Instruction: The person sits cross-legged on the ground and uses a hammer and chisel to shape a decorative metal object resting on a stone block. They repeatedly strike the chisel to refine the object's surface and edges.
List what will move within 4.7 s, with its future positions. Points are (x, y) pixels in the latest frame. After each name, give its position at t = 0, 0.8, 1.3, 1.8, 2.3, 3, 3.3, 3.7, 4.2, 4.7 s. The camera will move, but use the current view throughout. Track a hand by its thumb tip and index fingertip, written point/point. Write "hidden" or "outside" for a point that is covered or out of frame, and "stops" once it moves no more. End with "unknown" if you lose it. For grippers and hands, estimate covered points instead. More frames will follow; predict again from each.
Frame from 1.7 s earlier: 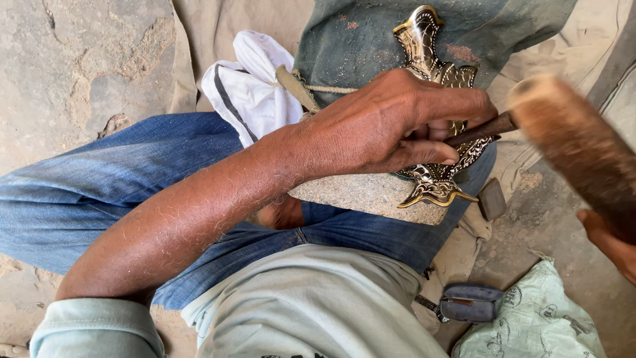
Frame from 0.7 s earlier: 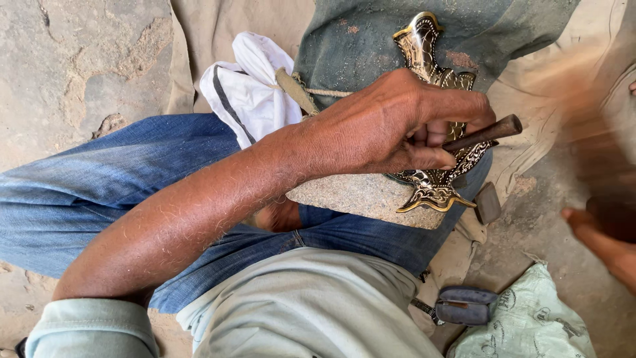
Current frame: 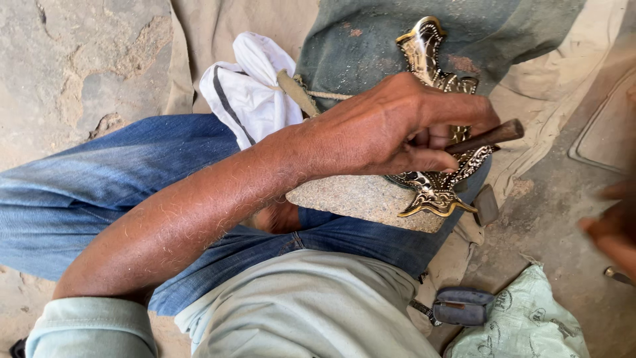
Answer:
dark metal chisel: (483, 139) (486, 145) (485, 149) (498, 173) (501, 180) (506, 173) (510, 172) (511, 171) (513, 177) (506, 182)
wooden club mallet: (624, 179) (610, 177) outside (601, 252) (634, 270) (606, 196) outside outside outside (634, 219)
left hand: (458, 170)/(498, 122) (461, 179)/(504, 132) (458, 181)/(501, 137) (478, 197)/(513, 159) (478, 203)/(522, 158) (482, 200)/(534, 150) (481, 202)/(529, 158) (487, 199)/(536, 156) (482, 199)/(525, 161) (479, 206)/(525, 166)
right hand: (569, 198)/(583, 208) (559, 228)/(557, 254) (591, 235)/(622, 242) (562, 249)/(591, 234) (581, 261)/(601, 276) (594, 245)/(606, 268) (579, 251)/(596, 268) (591, 253)/(609, 271) (624, 258)/(633, 278) (626, 271)/outside

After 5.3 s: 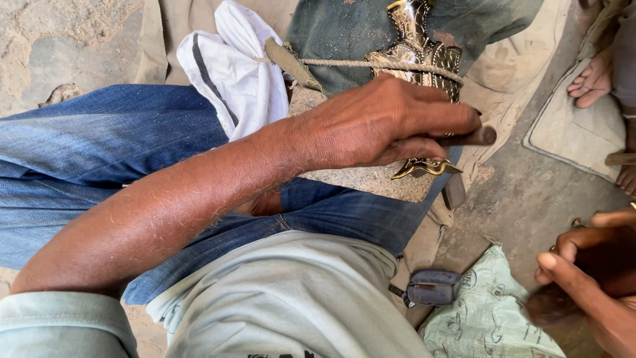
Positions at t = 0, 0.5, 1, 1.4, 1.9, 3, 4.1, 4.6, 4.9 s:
dark metal chisel: (466, 138) (465, 152) (470, 155) (470, 161) (469, 166) (470, 160) (472, 167) (465, 154) (462, 160)
wooden club mallet: (591, 273) (629, 215) (622, 224) (609, 267) (535, 214) (579, 225) (581, 253) (562, 273) (532, 207)
left hand: (447, 167)/(475, 128) (443, 175)/(480, 145) (450, 172)/(484, 141) (450, 176)/(496, 153) (443, 177)/(496, 161) (442, 172)/(491, 145) (445, 180)/(500, 164) (436, 170)/(488, 148) (436, 175)/(485, 150)
right hand: (554, 261)/(588, 240) (588, 248)/(576, 243) (570, 256)/(583, 256) (542, 255)/(557, 264) (504, 251)/(532, 241) (510, 244)/(538, 247) (510, 248)/(532, 256) (511, 258)/(525, 256) (516, 251)/(548, 238)

